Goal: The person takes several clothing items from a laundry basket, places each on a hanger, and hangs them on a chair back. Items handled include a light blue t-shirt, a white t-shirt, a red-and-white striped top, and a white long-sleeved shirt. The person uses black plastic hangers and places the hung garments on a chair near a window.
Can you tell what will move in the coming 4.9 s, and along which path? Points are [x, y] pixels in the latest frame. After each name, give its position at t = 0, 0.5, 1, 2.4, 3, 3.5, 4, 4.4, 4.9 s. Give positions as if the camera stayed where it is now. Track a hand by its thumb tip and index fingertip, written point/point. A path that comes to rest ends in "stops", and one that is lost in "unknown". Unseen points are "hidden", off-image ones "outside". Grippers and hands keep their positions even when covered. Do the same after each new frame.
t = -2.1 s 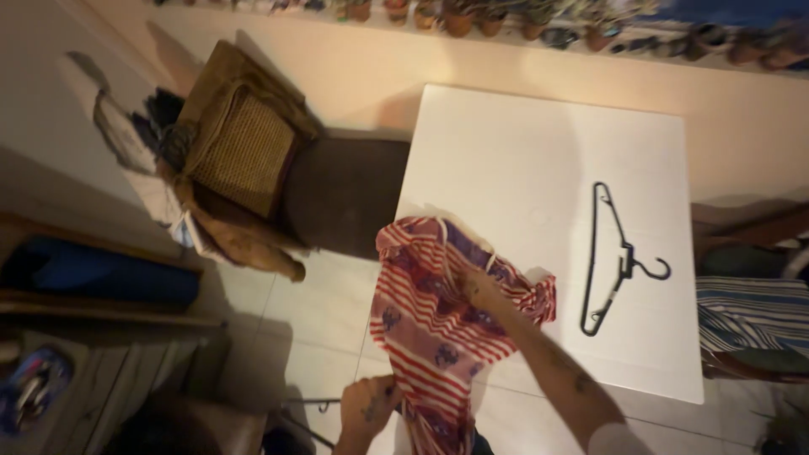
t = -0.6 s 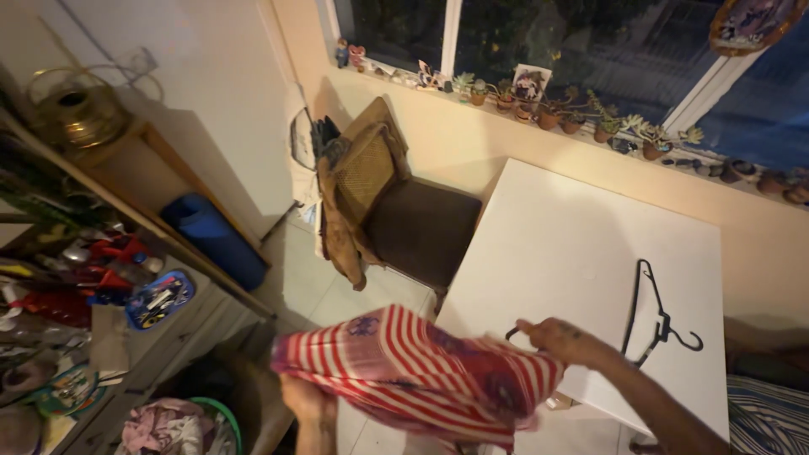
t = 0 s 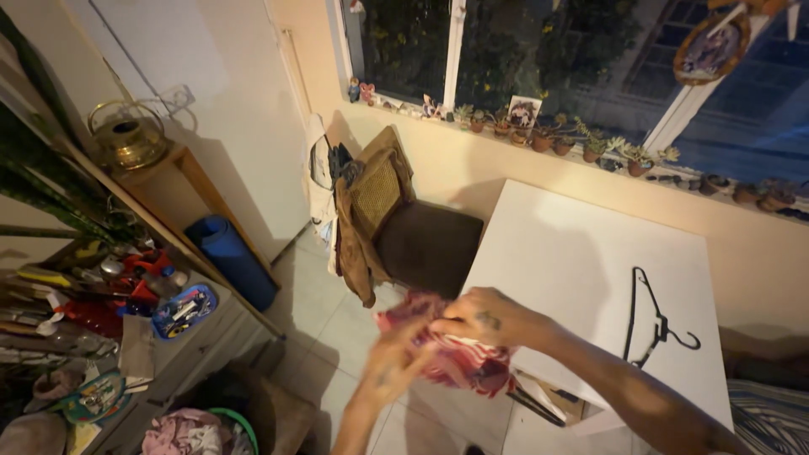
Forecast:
red-and-white striped top: [449, 354] [418, 372] [420, 345] [371, 319] [401, 328] [395, 343] [380, 326] [393, 333] [412, 357]
black plastic hanger: [506, 379] [416, 311] [360, 312] [349, 236] [371, 259] [376, 266] [338, 265] [368, 261] [397, 279]
left hand: [429, 348]/[425, 327] [415, 312]/[410, 327] [367, 314]/[372, 323] [363, 240]/[356, 254] [359, 242]/[354, 249] [364, 246]/[364, 256] [332, 248]/[330, 259] [357, 240]/[359, 254] [394, 265]/[386, 272]
right hand: [441, 328]/[473, 334] [486, 335]/[490, 341] [506, 298]/[497, 281] [348, 335]/[362, 337] [441, 341]/[420, 319] [475, 250]/[474, 245] [509, 277]/[509, 276] [472, 274]/[471, 256] [472, 277]/[468, 274]

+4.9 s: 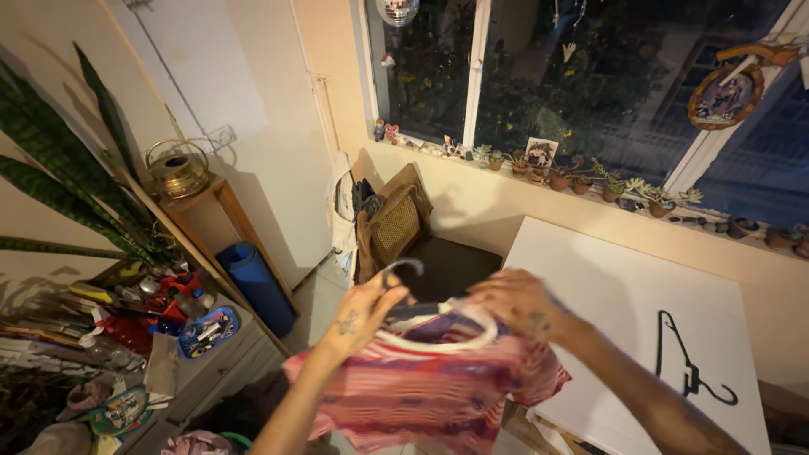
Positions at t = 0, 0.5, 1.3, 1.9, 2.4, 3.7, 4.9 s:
red-and-white striped top: [423, 385] [456, 382] [460, 352] [478, 363] [466, 374] [367, 327] [372, 241]
black plastic hanger: [411, 307] [459, 309] [526, 272] [524, 284] [472, 294] [366, 244] [393, 175]
left hand: [408, 294]/[400, 301] [363, 359]/[388, 361] [343, 325]/[337, 320] [288, 312]/[293, 300] [418, 314]/[415, 312] [326, 242]/[310, 222] [354, 292]/[352, 282]
right hand: [484, 308]/[480, 305] [474, 314]/[467, 311] [545, 282]/[538, 286] [545, 291]/[540, 294] [500, 302]/[496, 290] [393, 267]/[393, 276] [410, 216]/[412, 207]

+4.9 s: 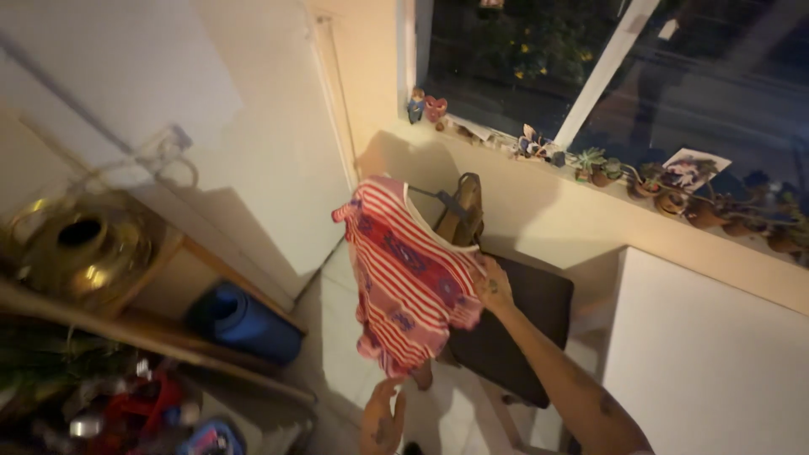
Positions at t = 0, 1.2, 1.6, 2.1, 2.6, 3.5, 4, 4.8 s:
red-and-white striped top: [404, 278] [406, 249] stops
left hand: [403, 400]/[398, 382] outside outside outside outside outside outside outside
right hand: [477, 274]/[479, 259] outside outside outside outside outside outside outside

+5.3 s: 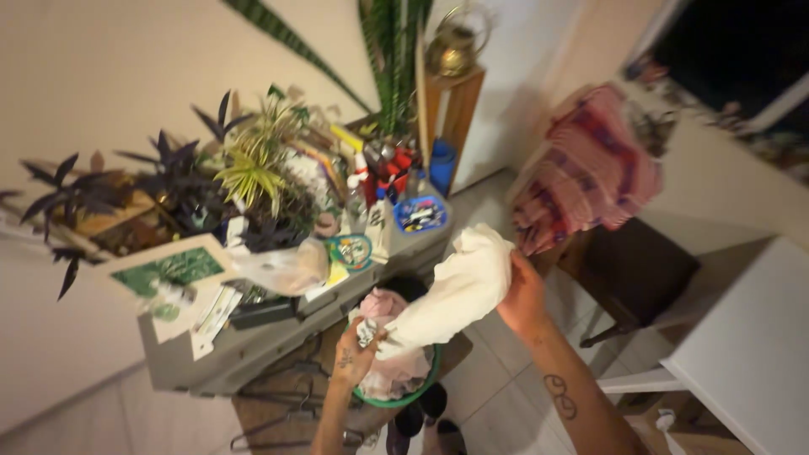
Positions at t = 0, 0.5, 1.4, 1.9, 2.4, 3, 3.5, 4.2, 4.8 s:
cream-white shirt: [455, 291] [583, 315] [712, 371] [669, 378] [680, 391] [709, 378] [640, 383] [707, 425] [628, 384]
left hand: [380, 338]/[370, 322] [415, 287]/[414, 292] [700, 297]/[704, 284] [724, 295]/[721, 282] [700, 287]/[701, 286] [721, 298]/[714, 299] [699, 332]/[686, 311] [674, 385]/[659, 346] [693, 332]/[704, 345]
right hand: [512, 261]/[499, 249] [704, 276]/[730, 218] [757, 338]/[752, 308] [725, 340]/[720, 330] [696, 352]/[685, 335] [720, 352]/[721, 345] [697, 347]/[679, 342] [732, 382]/[747, 365] [603, 387]/[629, 354]

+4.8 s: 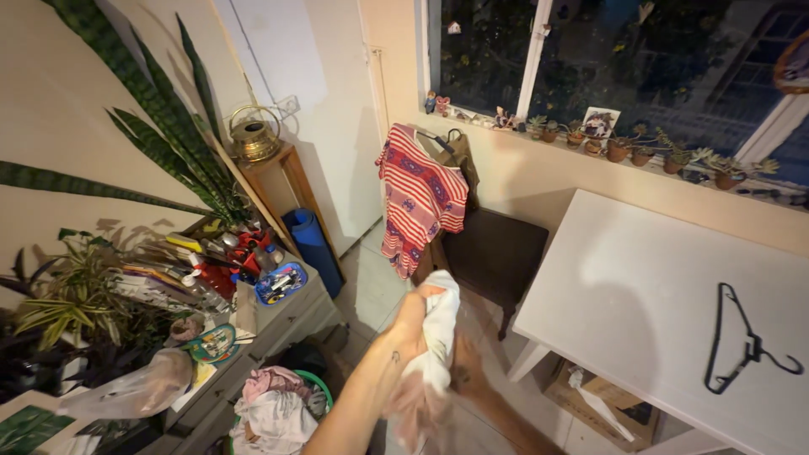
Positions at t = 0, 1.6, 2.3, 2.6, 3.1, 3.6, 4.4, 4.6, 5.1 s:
cream-white shirt: [430, 354] [452, 353] [426, 340] [420, 337] [424, 342] [414, 320] [443, 320] [435, 342] [413, 338]
left hand: [439, 293]/[447, 299] [383, 347]/[385, 332] [410, 313]/[432, 323] [419, 323]/[433, 321] [388, 318]/[389, 322] [300, 330]/[292, 339] [450, 268]/[449, 280] [434, 265]/[434, 279] [332, 253]/[344, 280]
right hand: [433, 365]/[446, 327] [449, 351]/[458, 330] [460, 337]/[463, 323] [441, 371]/[435, 351] [483, 295]/[464, 294] [534, 230]/[531, 221] [430, 358]/[455, 356] [464, 358]/[465, 354] [479, 329]/[488, 292]

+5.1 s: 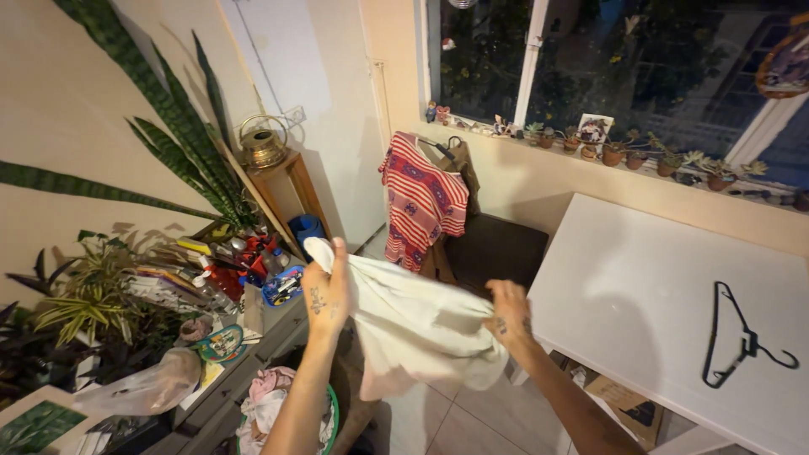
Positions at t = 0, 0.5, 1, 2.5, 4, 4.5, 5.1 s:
cream-white shirt: [417, 329] [443, 367] [458, 345] [452, 361] [493, 350] [483, 357] [498, 363]
left hand: [341, 242]/[351, 269] [440, 355]/[430, 344] [450, 303]/[452, 328] [452, 325]/[448, 335] [407, 326]/[414, 296] [377, 342]/[392, 333] [406, 315]/[404, 319]
right hand: [481, 323]/[488, 287] [460, 318]/[457, 310] [483, 336]/[481, 335] [473, 337]/[468, 343] [595, 266]/[592, 284] [591, 320]/[587, 308] [641, 358]/[637, 349]

